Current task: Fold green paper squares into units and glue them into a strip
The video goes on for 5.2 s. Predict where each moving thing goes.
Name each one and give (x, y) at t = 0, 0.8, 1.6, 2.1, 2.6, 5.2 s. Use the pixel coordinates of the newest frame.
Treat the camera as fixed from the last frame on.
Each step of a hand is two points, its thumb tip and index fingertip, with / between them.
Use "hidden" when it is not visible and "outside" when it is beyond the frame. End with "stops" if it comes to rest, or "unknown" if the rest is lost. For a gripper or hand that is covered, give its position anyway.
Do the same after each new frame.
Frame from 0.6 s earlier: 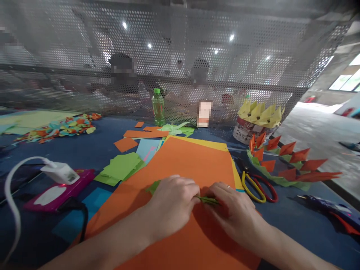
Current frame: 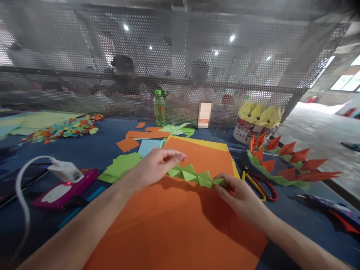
green zigzag paper strip: (194, 176) (196, 175) (198, 183) (199, 187) (200, 187) (189, 156)
left hand: (185, 155)/(186, 160) (187, 175)/(185, 167) (191, 190)/(189, 186) (190, 190)/(183, 195) (195, 190)/(187, 193) (144, 167)/(141, 161)
right hand: (215, 184)/(216, 191) (217, 181)/(218, 185) (214, 188)/(214, 192) (208, 191)/(207, 188) (211, 189)/(212, 195) unknown

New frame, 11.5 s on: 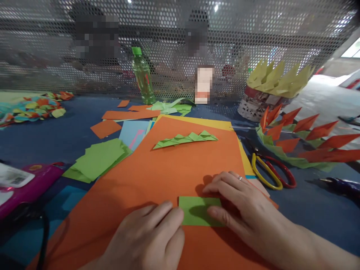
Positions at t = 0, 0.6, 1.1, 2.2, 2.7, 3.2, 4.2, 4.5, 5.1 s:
green paper square: (200, 211) (199, 199) (211, 214) (200, 212) (202, 205) (199, 202) (199, 199) (200, 199) (201, 202)
left hand: (165, 230)/(178, 238) (169, 204)/(188, 191) (208, 250)/(206, 218) (187, 214)/(196, 217) (190, 219)/(198, 227) (195, 229)/(197, 230) (196, 226)/(199, 225) (186, 227)/(197, 230) (187, 228)/(198, 229)
right hand: (210, 205)/(205, 198) (229, 200)/(214, 205) (228, 204)/(213, 205) unknown

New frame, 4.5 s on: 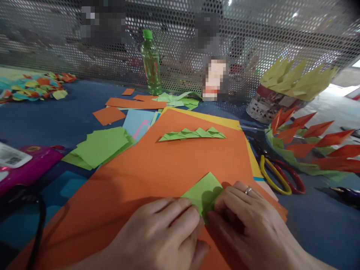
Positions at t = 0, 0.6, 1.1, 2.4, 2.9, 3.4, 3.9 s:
green paper square: (205, 197) (206, 200) (207, 199) (211, 203) (212, 201) (207, 204) (210, 207)
left hand: (192, 225)/(202, 229) (193, 226)/(203, 227) (195, 225)/(205, 225) (204, 237)/(198, 228) (204, 233)/(204, 225) (215, 249)/(211, 232) (212, 241)/(213, 229)
right hand: (213, 209)/(226, 222) (216, 204)/(230, 210) (212, 216)/(225, 207) (247, 214)/(228, 192) (241, 196)/(230, 208) (232, 216)/(226, 228) (233, 221)/(235, 235)

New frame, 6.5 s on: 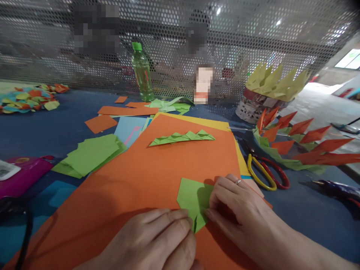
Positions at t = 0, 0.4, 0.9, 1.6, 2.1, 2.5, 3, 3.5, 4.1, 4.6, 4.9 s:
green paper square: (196, 203) (196, 201) (198, 199) (201, 202) (200, 201) (200, 200) (197, 200) (201, 202) (206, 215) (203, 221) (198, 214)
left hand: (199, 248)/(197, 235) (201, 244)/(200, 231) (208, 252)/(206, 228) (212, 261)/(207, 233) (209, 259)/(208, 231) (211, 259)/(207, 229) (205, 257)/(204, 240) (209, 256)/(207, 243) (192, 231)/(196, 225) (196, 248)/(195, 244) (196, 255)/(195, 247)
right hand: (211, 205)/(219, 215) (212, 207)/(218, 215) (218, 206)/(219, 198) (216, 209)/(210, 182) (207, 211)/(207, 181) (208, 207)/(206, 181) (218, 202)/(205, 179) (223, 197)/(208, 190) (220, 211)/(214, 219) (216, 243)/(218, 239) (206, 225)/(216, 225)

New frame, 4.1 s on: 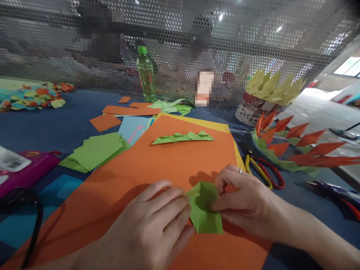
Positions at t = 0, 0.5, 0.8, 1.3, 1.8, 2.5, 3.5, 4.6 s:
green paper square: (205, 208) (202, 214) (197, 208) (197, 208) (197, 207) (197, 205) (199, 207) (203, 207)
left hand: (193, 220)/(195, 218) (195, 236)/(194, 234) (196, 242)/(194, 238) (198, 248)/(194, 239) (196, 245)/(200, 239) (200, 244)/(199, 241) (194, 247)/(193, 242) (193, 240)/(194, 242)
right hand: (218, 206)/(213, 213) (214, 235)/(216, 231) (205, 219)/(214, 219) (207, 213)/(215, 219) (207, 213)/(215, 218) (209, 214)/(216, 213) (208, 221)/(211, 204) (222, 191)/(204, 189)

